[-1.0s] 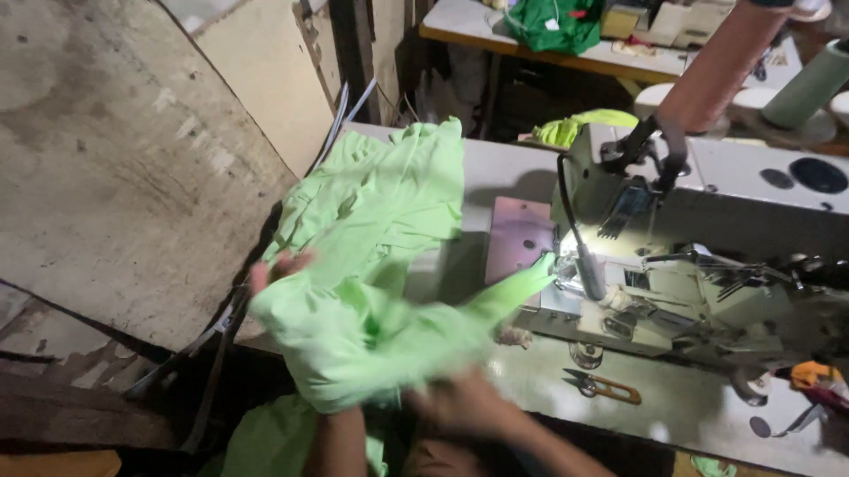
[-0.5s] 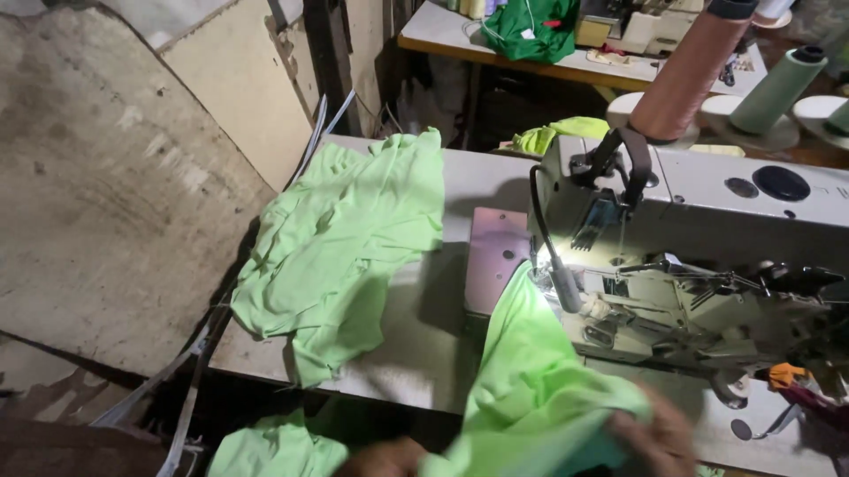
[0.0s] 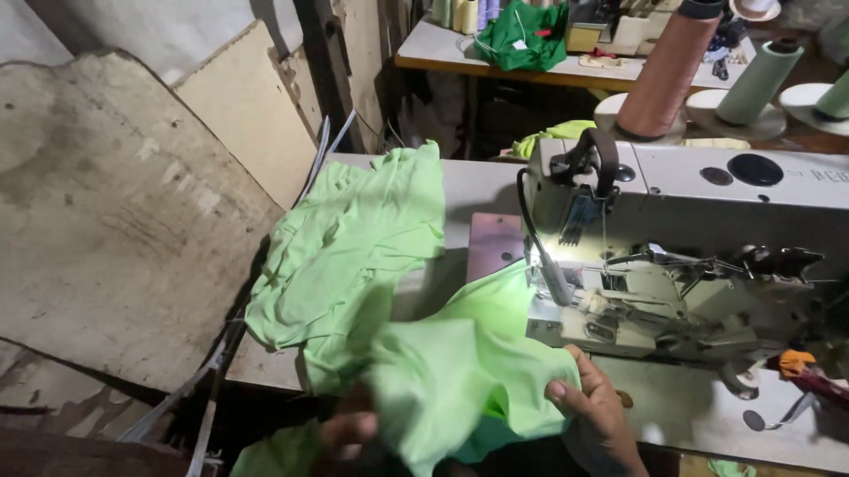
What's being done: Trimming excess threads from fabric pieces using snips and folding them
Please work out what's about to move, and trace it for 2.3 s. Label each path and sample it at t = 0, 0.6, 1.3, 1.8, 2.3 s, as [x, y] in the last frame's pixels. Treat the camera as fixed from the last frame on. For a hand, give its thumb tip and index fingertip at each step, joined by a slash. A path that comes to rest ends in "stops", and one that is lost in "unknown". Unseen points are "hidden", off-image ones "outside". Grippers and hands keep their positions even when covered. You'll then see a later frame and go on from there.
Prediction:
light green fabric garment: [464, 371] [411, 345] [429, 345] [438, 348] [449, 347]
right hand: [550, 384]/[543, 358] [557, 377]/[559, 383] [582, 378]/[588, 371] [437, 442]/[432, 399] [466, 420]/[462, 379]

